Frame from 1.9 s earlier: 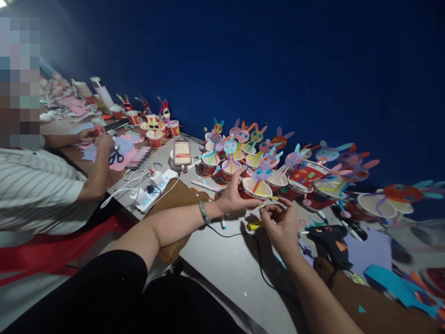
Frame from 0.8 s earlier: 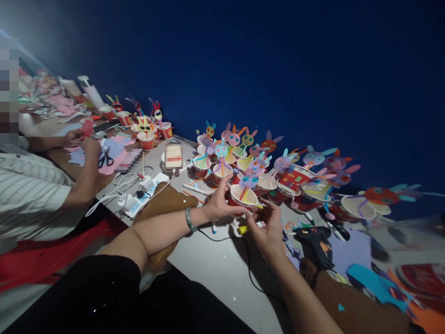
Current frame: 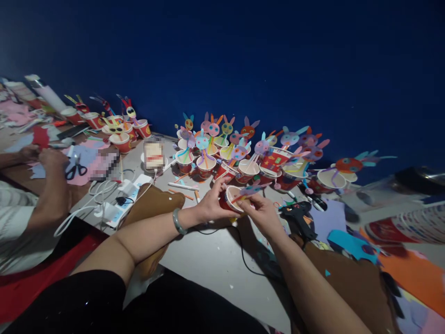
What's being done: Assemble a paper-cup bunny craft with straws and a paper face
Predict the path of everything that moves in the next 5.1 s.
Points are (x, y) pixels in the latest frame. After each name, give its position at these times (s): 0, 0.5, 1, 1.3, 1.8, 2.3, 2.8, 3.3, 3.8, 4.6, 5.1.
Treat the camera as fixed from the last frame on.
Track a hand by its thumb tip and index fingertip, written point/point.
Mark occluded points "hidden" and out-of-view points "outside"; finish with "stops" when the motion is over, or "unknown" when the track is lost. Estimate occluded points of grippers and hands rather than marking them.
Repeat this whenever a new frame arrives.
red paper-cup bunny with straws and purple face: (236, 199) (240, 200) (243, 203) (242, 203) (241, 202) (241, 201) (241, 203) (239, 207) stops
left hand: (241, 218)/(231, 178) (243, 222)/(235, 188) (243, 217)/(238, 194) (234, 197)/(232, 195) (231, 191)/(230, 195) (228, 187)/(227, 195) (231, 195)/(231, 196) (232, 197)/(230, 200) (231, 193)/(228, 197) (230, 192)/(230, 197) (231, 196)/(228, 202)
right hand: (238, 200)/(236, 200) (241, 198)/(242, 202) (243, 197)/(250, 207) (242, 198)/(250, 208) (245, 196)/(249, 203) (245, 195)/(248, 201) (242, 198)/(246, 203) (236, 205)/(239, 210) (239, 201)/(240, 206) (238, 200)/(236, 203) (236, 201)/(235, 203)

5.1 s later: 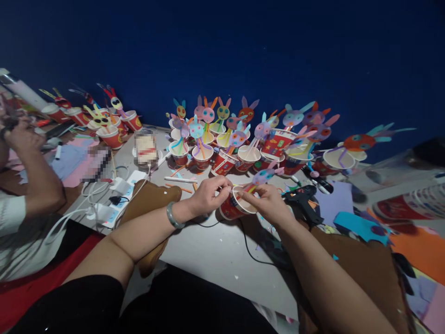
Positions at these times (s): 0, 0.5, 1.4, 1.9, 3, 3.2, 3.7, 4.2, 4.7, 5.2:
left hand: (230, 188)/(227, 194) (239, 220)/(239, 183) (240, 215)/(243, 177) (240, 219)/(247, 195) (240, 217)/(243, 192) (241, 216)/(243, 191) (240, 215)/(242, 191) (239, 215)/(241, 192) stops
right hand: (237, 192)/(235, 194) (240, 191)/(238, 195) (245, 192)/(243, 195) (245, 197)/(240, 198) (247, 196)/(243, 197) (247, 196)/(242, 196) (243, 199)/(238, 197) (244, 196)/(241, 199) (244, 195)/(242, 194) (249, 186)/(250, 186)

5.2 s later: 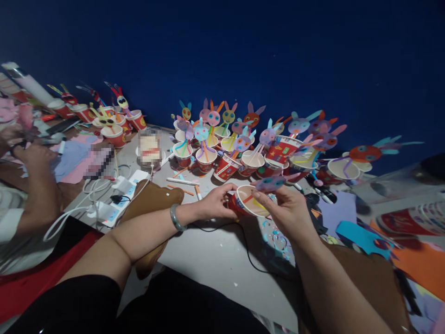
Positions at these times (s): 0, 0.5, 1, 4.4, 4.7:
red paper-cup bunny with straws and purple face: (251, 199) (248, 199) (247, 197) (251, 175) (250, 173)
left hand: (242, 219)/(241, 196) (244, 219)/(241, 195) (243, 217)/(240, 194) (249, 199)/(244, 168) (248, 196)/(242, 167)
right hand: (253, 192)/(253, 191) (250, 190)/(249, 189) (249, 190)/(248, 189) (275, 204)/(297, 193) (271, 183)/(270, 173)

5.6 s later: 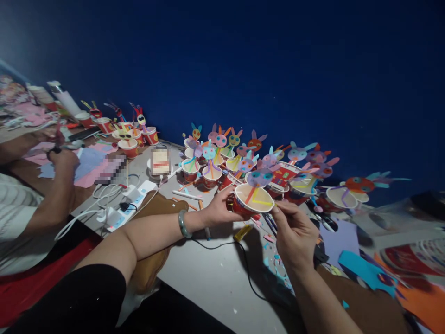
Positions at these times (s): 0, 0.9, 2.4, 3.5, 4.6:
red paper-cup bunny with straws and purple face: (253, 198) (252, 200) (249, 201) (248, 196) (241, 199)
left hand: (252, 222)/(248, 191) (251, 222)/(248, 196) (252, 224)/(250, 202) (253, 218)/(251, 196) (252, 216)/(249, 201)
right hand: (273, 206)/(273, 206) (272, 207)/(271, 208) (267, 207)/(267, 209) (264, 206)/(269, 204) (255, 211)/(256, 214)

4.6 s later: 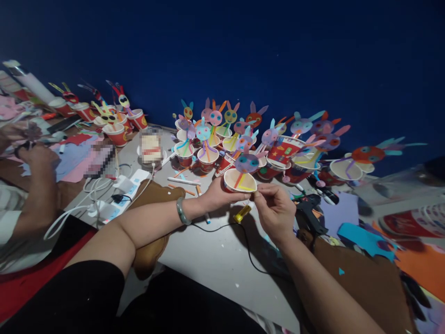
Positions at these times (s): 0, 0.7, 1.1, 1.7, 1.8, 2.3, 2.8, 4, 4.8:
red paper-cup bunny with straws and purple face: (240, 181) (240, 182) (240, 182) (241, 180) (241, 181) (242, 180) (242, 181) (240, 177) (248, 192)
left hand: (253, 197)/(248, 182) (253, 196)/(248, 182) (254, 196)/(251, 186) (254, 197)/(251, 184) (254, 198)/(251, 185) (253, 199)/(251, 184) (254, 199)/(250, 183) (251, 193)/(248, 178) (252, 213)/(252, 192)
right hand: (256, 192)/(257, 195) (255, 192)/(256, 193) (255, 195)/(256, 195) (256, 193)/(253, 192) (255, 194)/(251, 194) (257, 194)/(254, 197) (257, 194)/(256, 199) (258, 188)/(263, 181) (254, 191)/(256, 182)

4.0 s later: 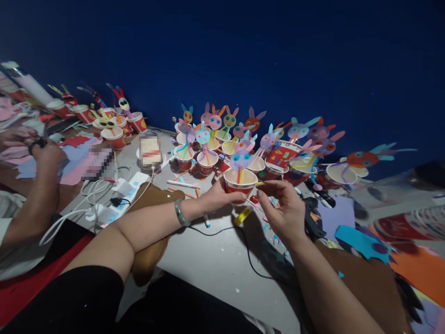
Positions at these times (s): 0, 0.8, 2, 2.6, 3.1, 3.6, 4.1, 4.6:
red paper-cup bunny with straws and purple face: (240, 180) (248, 195) (246, 202) (252, 206) (253, 205) (253, 207) (243, 188) (238, 191)
left hand: (250, 197)/(247, 181) (252, 216)/(252, 195) (250, 223)/(247, 195) (255, 232)/(256, 206) (255, 232)/(256, 203) (254, 232)/(252, 204) (250, 207)/(247, 184) (242, 211)/(240, 185)
right hand: (257, 191)/(262, 184) (254, 194)/(255, 185) (248, 194)/(249, 189) (271, 184)/(269, 185) (254, 193)/(256, 188) (249, 193)/(251, 193) (259, 189)/(269, 172) (297, 218)/(297, 203)

